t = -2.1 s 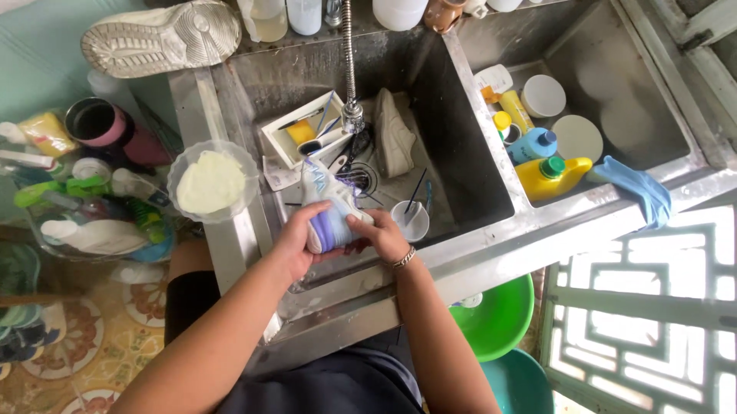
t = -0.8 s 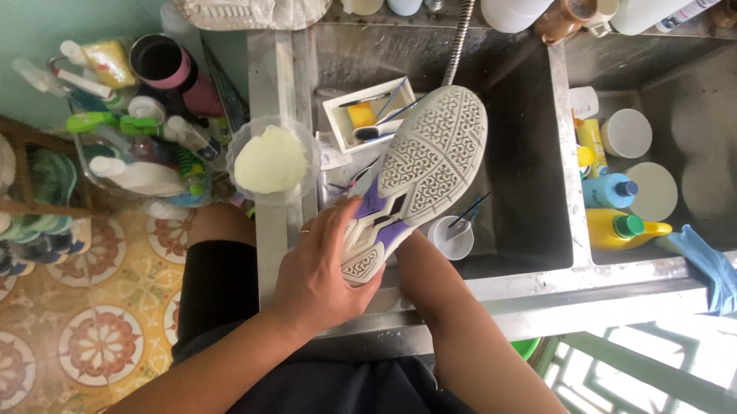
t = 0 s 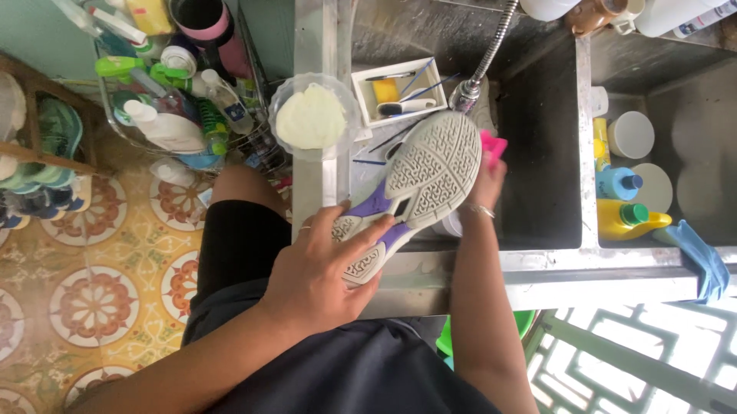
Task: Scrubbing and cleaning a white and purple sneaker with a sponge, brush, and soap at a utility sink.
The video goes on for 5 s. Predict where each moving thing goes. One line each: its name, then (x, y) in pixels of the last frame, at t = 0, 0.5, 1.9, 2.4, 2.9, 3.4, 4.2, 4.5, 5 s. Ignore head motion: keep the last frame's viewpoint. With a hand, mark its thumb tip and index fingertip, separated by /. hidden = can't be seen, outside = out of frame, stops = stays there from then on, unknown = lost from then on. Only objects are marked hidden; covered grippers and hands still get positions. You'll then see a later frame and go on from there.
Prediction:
white and purple sneaker: (407, 193) (404, 253) (418, 245) stops
pink scrub brush: (492, 148) (378, 128) (455, 275) (453, 278) (444, 276) (429, 286) (434, 286) (454, 276) (450, 278)
left hand: (375, 276)/(388, 216) (375, 321)/(394, 265) (394, 308)/(401, 242) stops
right hand: (482, 155)/(485, 153) (371, 153)/(378, 110) (436, 281)/(454, 276) (428, 286)/(447, 276) (419, 295)/(472, 286) (416, 295)/(436, 270) (416, 298)/(435, 267) (425, 287)/(444, 275) (423, 288)/(443, 277)

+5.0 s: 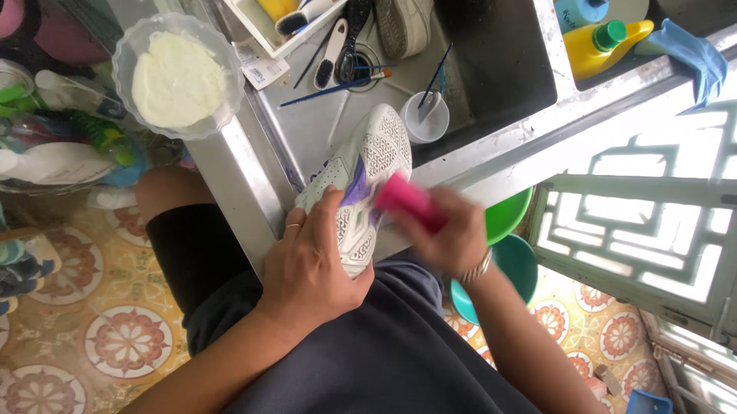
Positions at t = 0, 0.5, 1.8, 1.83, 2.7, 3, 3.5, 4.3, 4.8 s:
white and purple sneaker: (362, 184) (362, 181) (365, 176) (364, 174) (355, 210) (347, 217) (347, 216) (357, 179) (359, 180)
pink scrub brush: (410, 202) (387, 202) (362, 230) (365, 223) (343, 108) (219, 78) (245, 62) (369, 238) (382, 227)
left hand: (362, 257)/(335, 188) (369, 246)/(326, 205) (368, 239)/(310, 188) (368, 240)/(311, 188) (375, 249)/(335, 192) (373, 260)/(334, 192) (369, 259)/(333, 193) (365, 252)/(320, 195) (356, 245)/(319, 189)
right hand: (386, 225)/(403, 204) (368, 227)/(385, 211) (361, 234)/(380, 218) (366, 230)/(383, 213) (332, 124)/(346, 83) (219, 103)/(207, 55) (224, 42)/(239, 51) (370, 248)/(385, 224) (367, 247)/(392, 221)

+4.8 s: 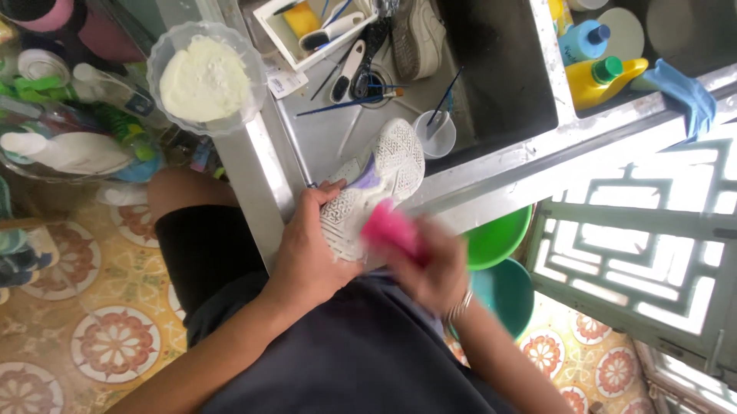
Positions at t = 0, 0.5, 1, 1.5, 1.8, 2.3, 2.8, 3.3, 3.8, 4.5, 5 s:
white and purple sneaker: (373, 187) (370, 191) (377, 184) (372, 183) (371, 179) (375, 188) (369, 201) (373, 191) (367, 194) (367, 239) (373, 236)
pink scrub brush: (393, 233) (411, 214) (368, 233) (348, 246) (346, 239) (377, 212) (392, 199) (365, 244) (380, 227) (404, 235) (459, 171)
left hand: (366, 250)/(335, 194) (369, 251)/(336, 196) (365, 260)/(335, 198) (363, 248)/(333, 199) (357, 244)/(336, 207) (370, 254)/(334, 197) (364, 256)/(336, 195) (368, 254)/(332, 207) (371, 262)/(331, 199) (341, 293)/(326, 238) (340, 302)/(323, 246)
right hand: (377, 252)/(403, 228) (392, 238)/(418, 221) (360, 250)/(377, 210) (350, 255)/(361, 235) (348, 249)/(358, 226) (366, 237)/(377, 212) (375, 223)/(399, 201) (364, 256)/(377, 239) (371, 237)/(394, 217) (400, 238)/(419, 224) (438, 188)/(454, 180)

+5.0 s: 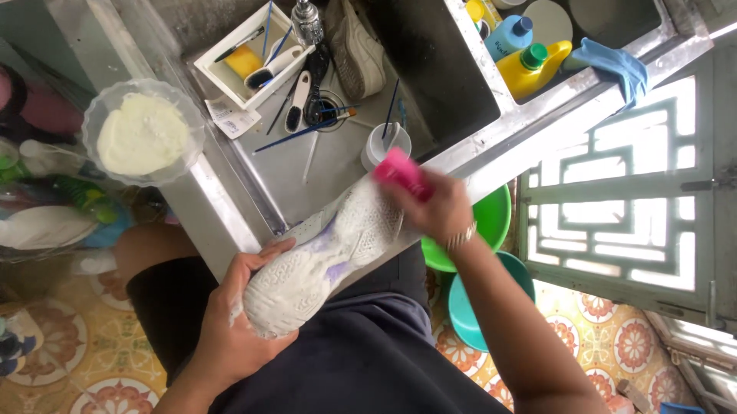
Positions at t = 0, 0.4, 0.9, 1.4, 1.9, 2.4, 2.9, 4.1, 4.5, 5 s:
white and purple sneaker: (325, 253) (323, 251) (320, 250) (325, 247) (328, 241) (325, 231) (321, 237) (307, 226) (261, 271) (317, 211)
pink scrub brush: (402, 175) (408, 184) (401, 221) (392, 247) (428, 210) (370, 249) (371, 228) (410, 186) (404, 208) (384, 204)
left hand: (302, 324)/(274, 272) (303, 318)/(276, 264) (301, 315)/(275, 265) (311, 304)/(276, 255) (318, 302)/(281, 252) (317, 293)/(277, 253) (317, 296)/(277, 258) (316, 280)/(259, 239) (292, 329)/(276, 222) (336, 261)/(340, 155)
right hand: (385, 194)/(399, 184) (388, 207)/(400, 201) (391, 232)/(402, 217) (384, 249)/(398, 234) (400, 227)/(408, 220) (365, 257)/(377, 240) (360, 242)/(373, 223) (390, 202)/(409, 183) (401, 215)/(397, 182) (382, 207)/(392, 164)

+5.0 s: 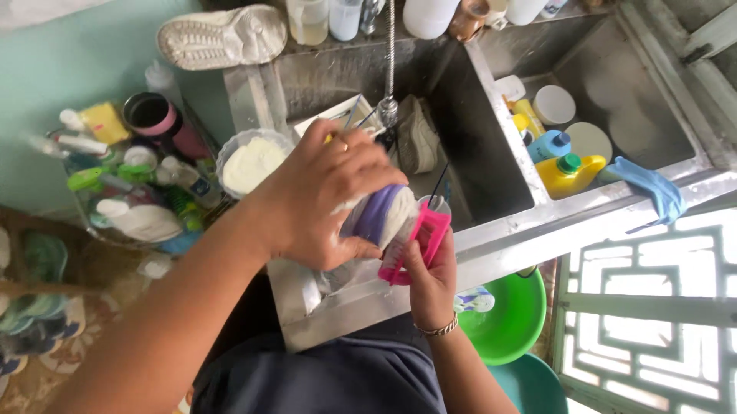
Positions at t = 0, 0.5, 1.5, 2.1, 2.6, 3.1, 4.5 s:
white and purple sneaker: (371, 219) (374, 214) (362, 207) (349, 199) (297, 245) (368, 243) (370, 238)
pink scrub brush: (416, 241) (438, 201) (399, 222) (377, 231) (409, 266) (440, 208) (428, 220)
left hand: (375, 261)/(395, 182) (397, 288)/(392, 182) (391, 273)/(389, 189) (364, 258)/(365, 175) (265, 256)/(229, 214) (344, 266)/(314, 212) (399, 260)/(385, 209)
right hand: (414, 242)/(428, 212) (415, 214)/(453, 163) (392, 228)/(414, 188) (364, 235)/(387, 198) (406, 254)/(402, 252) (406, 254)/(417, 196) (401, 255)/(423, 233)

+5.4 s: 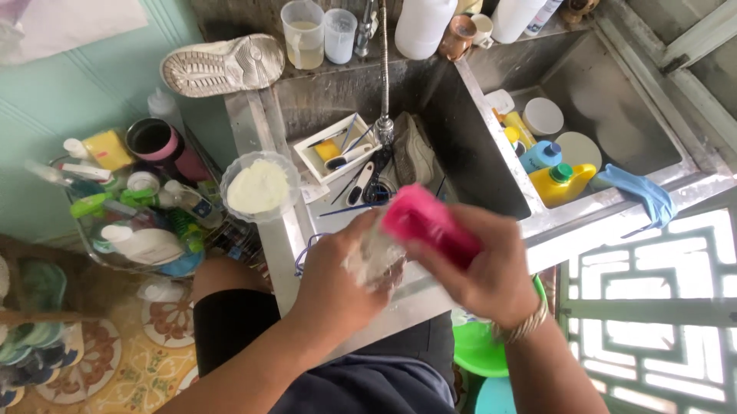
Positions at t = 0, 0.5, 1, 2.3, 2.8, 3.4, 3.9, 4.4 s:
white and purple sneaker: (371, 251) (357, 247) (363, 252) (318, 303) (329, 283) (340, 266) (338, 262) (339, 255)
pink scrub brush: (430, 227) (401, 250) (426, 239) (433, 236) (452, 193) (409, 251) (390, 266) (354, 293)
left hand: (401, 269)/(394, 217) (390, 267)/(388, 208) (390, 263)/(378, 212) (305, 351)/(293, 300) (308, 334)/(296, 290) (326, 321)/(320, 284) (324, 311)/(318, 277) (325, 310)/(317, 276)
right hand: (406, 260)/(422, 245) (390, 264)/(408, 238) (408, 248)/(421, 238) (420, 230)/(429, 231) (445, 197)/(461, 185) (401, 261)/(410, 238) (386, 270)/(397, 257) (349, 295)/(364, 280)

